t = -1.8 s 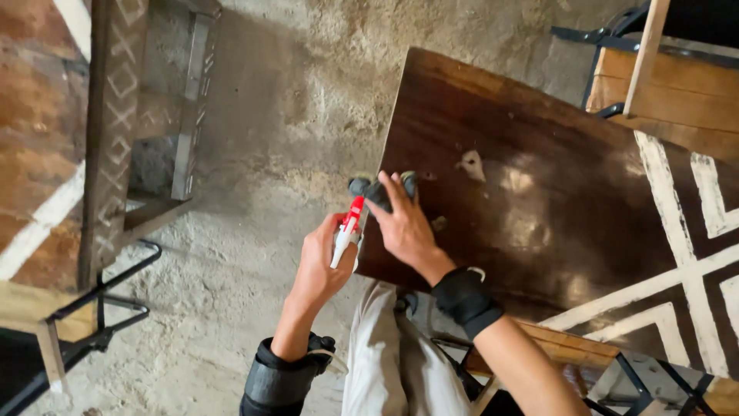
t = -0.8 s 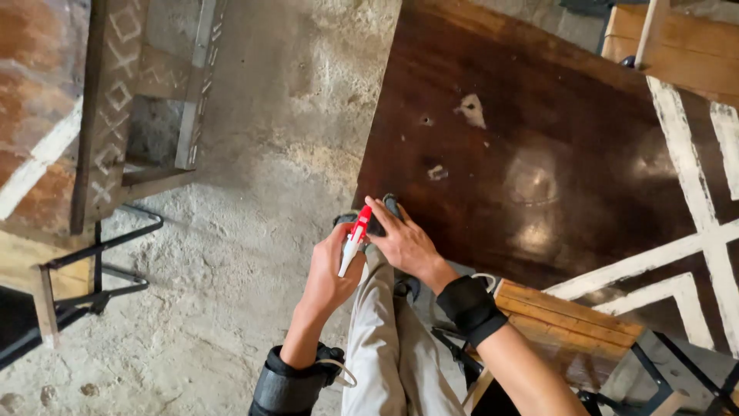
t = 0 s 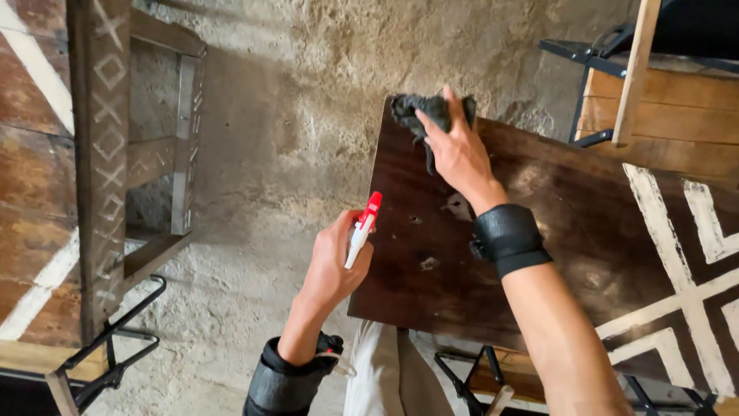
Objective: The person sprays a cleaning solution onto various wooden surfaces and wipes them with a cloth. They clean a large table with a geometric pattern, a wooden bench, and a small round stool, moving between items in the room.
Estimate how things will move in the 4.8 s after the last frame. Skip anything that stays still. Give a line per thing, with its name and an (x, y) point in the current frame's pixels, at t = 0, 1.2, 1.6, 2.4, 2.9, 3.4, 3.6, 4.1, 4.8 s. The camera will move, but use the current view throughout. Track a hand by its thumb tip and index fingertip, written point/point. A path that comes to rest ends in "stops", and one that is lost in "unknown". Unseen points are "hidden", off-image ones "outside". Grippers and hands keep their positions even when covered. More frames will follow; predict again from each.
white spray bottle with red nozzle: (359, 238) (407, 375) (409, 315) (430, 314) (485, 395) outside (452, 402) (462, 374) outside
dark green cloth: (431, 113) (420, 317) (445, 213) (455, 230) (569, 332) (540, 311) (459, 294) (576, 303) (481, 336)
left hand: (363, 240)/(366, 219) (409, 380)/(414, 353) (411, 320)/(416, 298) (432, 316)/(438, 293) (488, 399)/(496, 381) outside/(483, 405) (456, 406)/(461, 391) (463, 381)/(473, 362) outside
right hand: (429, 142)/(418, 112) (425, 342)/(406, 327) (443, 237)/(429, 215) (445, 252)/(444, 231) (554, 350)/(555, 343) (513, 319)/(541, 307) (443, 311)/(453, 292) (548, 303)/(563, 291) (495, 359)/(480, 331)

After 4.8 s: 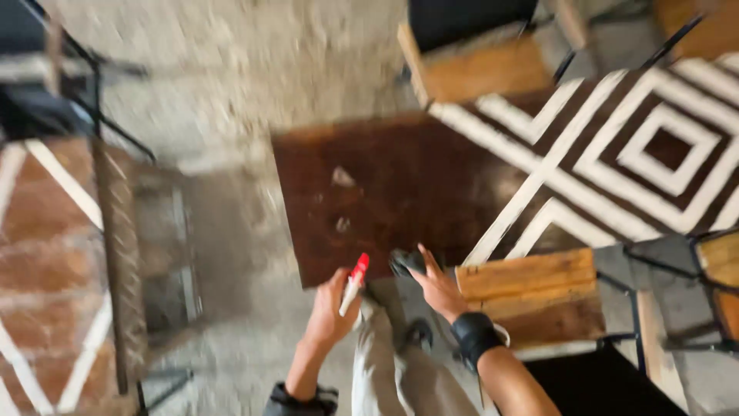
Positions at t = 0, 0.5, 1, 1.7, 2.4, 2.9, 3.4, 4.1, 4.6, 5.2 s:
white spray bottle with red nozzle: (352, 290) (392, 396) outside outside outside outside outside outside outside outside
dark green cloth: (408, 263) (501, 301) outside outside outside outside outside outside outside outside
left hand: (355, 294)/(355, 281) (402, 387)/(416, 365) outside outside outside outside outside outside outside outside
right hand: (428, 278)/(404, 260) (493, 313)/(498, 282) outside outside outside outside outside outside outside outside

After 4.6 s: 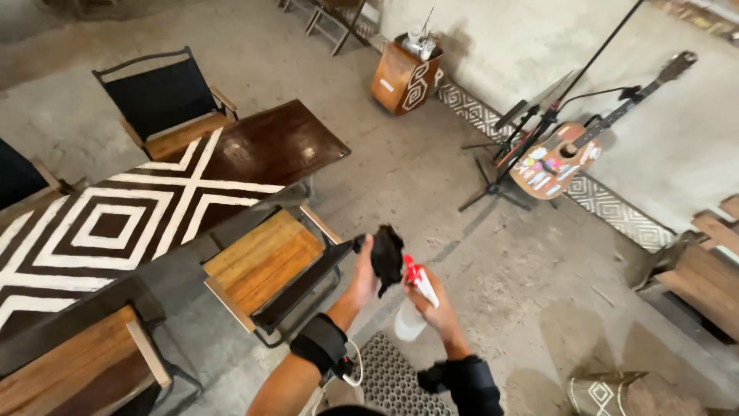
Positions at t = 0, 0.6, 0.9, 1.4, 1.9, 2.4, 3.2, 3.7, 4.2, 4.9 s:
white spray bottle with red nozzle: (417, 299) (439, 192) (449, 160) (415, 120) (389, 89) (369, 79) (332, 97) (317, 98) (321, 101) (329, 105)
dark green cloth: (385, 257) (379, 181) (389, 161) (355, 139) (337, 116) (318, 110) (296, 109) (294, 112) (309, 120) (310, 119)
left hand: (369, 235)/(387, 237) (363, 171)/(377, 170) (377, 153)/(379, 153) (341, 127)/(338, 132) (331, 105)/(321, 117) (324, 105)/(311, 111) (302, 115)/(292, 105) (296, 115)/(292, 106) (314, 125)/(315, 115) (315, 125)/(314, 115)
right hand: (408, 288)/(408, 277) (433, 187)/(428, 181) (442, 158)/(432, 152) (408, 115)/(398, 110) (384, 87)/(376, 85) (363, 78)/(356, 78) (333, 98)/(322, 95) (316, 100)/(308, 97) (320, 102)/(312, 100) (329, 106)/(320, 105)

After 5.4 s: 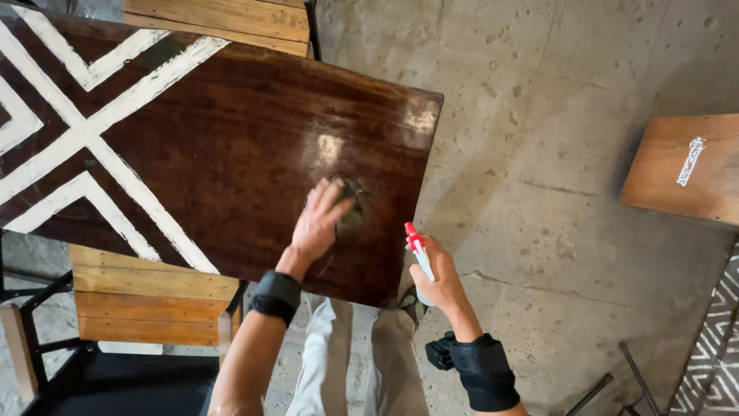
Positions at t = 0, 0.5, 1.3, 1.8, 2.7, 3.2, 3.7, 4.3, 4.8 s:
white spray bottle with red nozzle: (421, 263) (416, 277) (417, 307) (441, 326) (434, 282) (472, 201) (473, 208) (410, 310) (402, 314)
dark green cloth: (343, 205) (376, 213) (324, 264) (404, 300) (407, 222) (426, 125) (417, 119) (366, 263) (351, 283)
left hand: (332, 221)/(355, 202) (373, 235)/(391, 214) (328, 287)/(337, 263) (410, 319)/(426, 301) (393, 237)/(416, 232) (410, 136)/(433, 130) (399, 135)/(426, 123) (350, 279)/(372, 270) (337, 298)/(362, 291)
right hand: (419, 266)/(412, 241) (416, 278)/(406, 254) (415, 310)/(402, 291) (439, 326)/(429, 306) (434, 285)/(425, 262) (470, 207)/(458, 182) (471, 214)/(459, 187) (410, 315)/(401, 286) (401, 319)/(392, 293)

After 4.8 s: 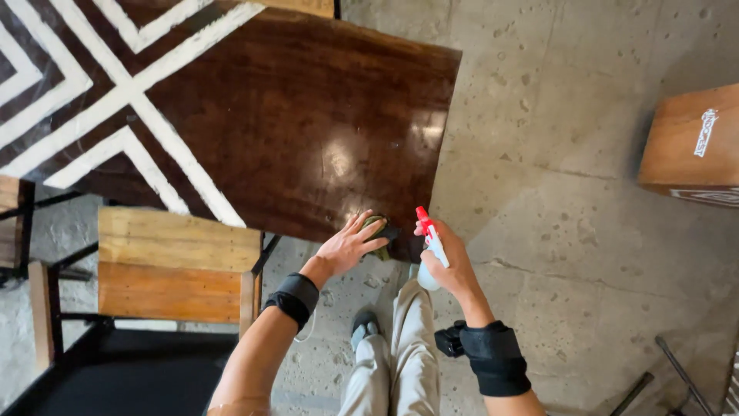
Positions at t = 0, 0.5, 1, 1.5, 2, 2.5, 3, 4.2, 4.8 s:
white spray bottle with red nozzle: (431, 247) (451, 197) (470, 101) (465, 114) (432, 198) (500, 357) outside outside outside
dark green cloth: (375, 233) (382, 150) (411, 47) (412, 38) (352, 163) (353, 271) (509, 376) outside outside
left hand: (361, 250)/(386, 241) (369, 163)/(396, 152) (394, 58)/(418, 44) (395, 62)/(419, 43) (339, 192)/(361, 171) (337, 286)/(362, 261) (501, 377)/(529, 349) outside outside
right hand: (429, 254)/(419, 226) (450, 201)/(438, 176) (470, 110)/(459, 85) (467, 121)/(454, 96) (431, 204)/(417, 176) (492, 351)/(480, 295) outside outside outside

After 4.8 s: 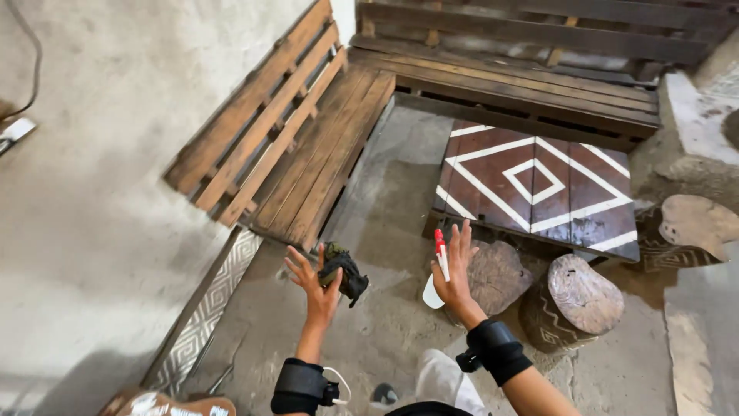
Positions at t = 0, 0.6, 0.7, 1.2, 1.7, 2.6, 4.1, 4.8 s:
white spray bottle with red nozzle: (438, 269) (429, 160) (426, 145) (407, 98) (389, 62) outside outside outside
dark green cloth: (343, 273) (358, 163) (358, 148) (346, 101) (343, 52) outside outside outside
left hand: (343, 271)/(323, 246) (357, 158)/(350, 139) (358, 142)/(353, 125) (353, 105)/(345, 86) (346, 49)/(336, 38) outside outside outside
right hand: (435, 264)/(457, 227) (429, 156)/(432, 128) (426, 140)/(429, 113) (407, 99)/(409, 71) (387, 57)/(387, 44) outside outside outside

